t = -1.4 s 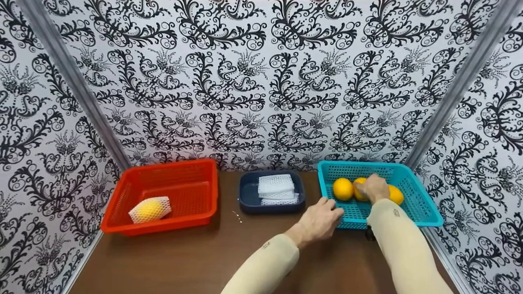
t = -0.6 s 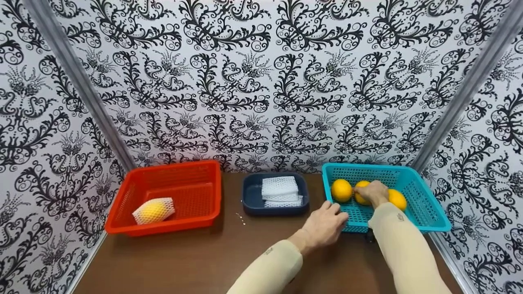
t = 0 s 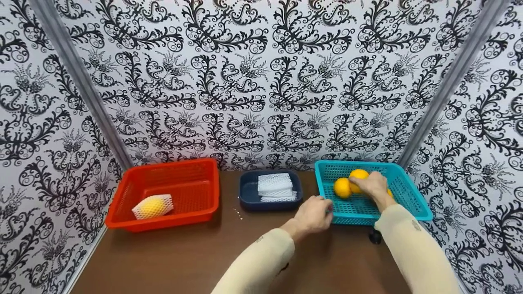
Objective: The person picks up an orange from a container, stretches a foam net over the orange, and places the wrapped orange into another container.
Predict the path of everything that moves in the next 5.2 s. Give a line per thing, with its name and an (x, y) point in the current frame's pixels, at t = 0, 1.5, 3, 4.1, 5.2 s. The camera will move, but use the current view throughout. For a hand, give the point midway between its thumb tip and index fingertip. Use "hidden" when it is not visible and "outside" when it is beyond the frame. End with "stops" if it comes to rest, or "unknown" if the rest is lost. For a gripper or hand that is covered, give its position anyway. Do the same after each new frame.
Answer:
orange: (359, 180) (287, 229) (286, 251) stops
left hand: (332, 215) (287, 228) (283, 241) (269, 201) (272, 188)
right hand: (360, 183) (289, 230) (283, 252) stops

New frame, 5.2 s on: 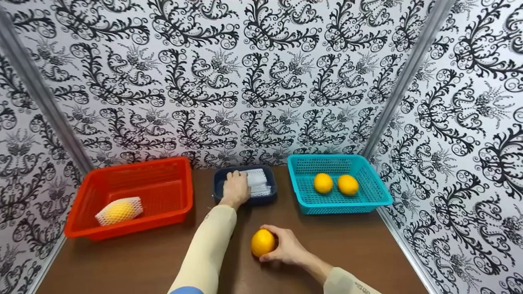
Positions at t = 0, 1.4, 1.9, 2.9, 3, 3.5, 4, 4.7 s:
orange: (263, 243) (261, 240) (262, 242) (251, 236) stops
white foam net sleeve: (254, 178) (253, 172) (251, 172) (251, 203) (251, 206) (250, 217) (249, 233) (243, 242)
left hand: (248, 184) (243, 179) (241, 176) (240, 201) (240, 204) (239, 215) (241, 224) unknown
right hand: (262, 246) (261, 245) (262, 243) (267, 212) (266, 211) (263, 215) (258, 227) (251, 225)

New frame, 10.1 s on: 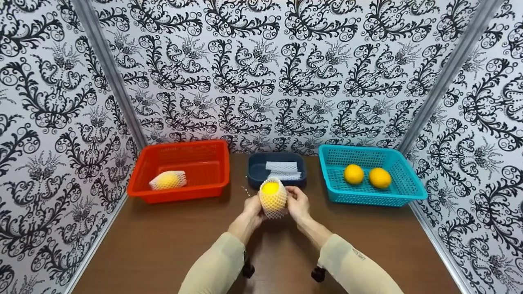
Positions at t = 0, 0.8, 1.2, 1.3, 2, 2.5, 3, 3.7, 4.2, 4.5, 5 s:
orange: (272, 196) (278, 194) (282, 191) (282, 191) (272, 192) (248, 185) (223, 175) (196, 168) (195, 162) (197, 165) (196, 171)
white foam net sleeve: (273, 198) (278, 197) (282, 194) (282, 193) (271, 193) (248, 186) (224, 176) (196, 168) (197, 160) (200, 164) (200, 171)
left hand: (268, 194) (268, 192) (275, 188) (275, 189) (272, 191) (248, 182) (225, 171) (199, 165) (200, 163) (201, 167) (199, 171)
right hand: (287, 192) (283, 193) (286, 188) (286, 188) (274, 193) (259, 192) (247, 200) (228, 196) (224, 190) stops

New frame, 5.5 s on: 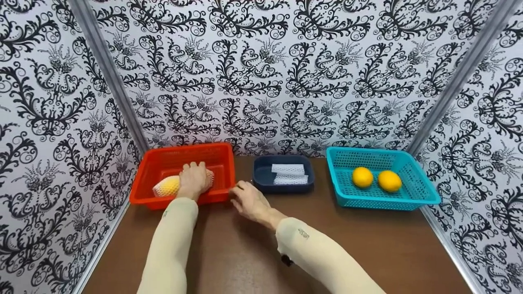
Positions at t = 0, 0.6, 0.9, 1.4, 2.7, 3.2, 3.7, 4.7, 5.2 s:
left hand: (206, 174) (226, 175) (232, 176) (254, 184) (320, 201) (342, 200) (347, 199) stops
right hand: (232, 200) (248, 199) (261, 197) (292, 187) (360, 175) (371, 174) (370, 176) (361, 178) (358, 176)

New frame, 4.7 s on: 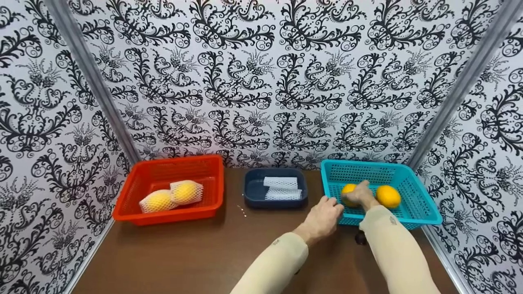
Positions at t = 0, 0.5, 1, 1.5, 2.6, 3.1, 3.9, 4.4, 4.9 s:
orange: (351, 194) (350, 192) (343, 188) (321, 202) (283, 242) (283, 248) stops
left hand: (340, 218) (340, 219) (327, 219) (311, 208) (284, 243) (284, 250) (273, 235) (267, 213) (264, 198)
right hand: (358, 193) (354, 191) (344, 188) (322, 201) (284, 242) (283, 248) stops

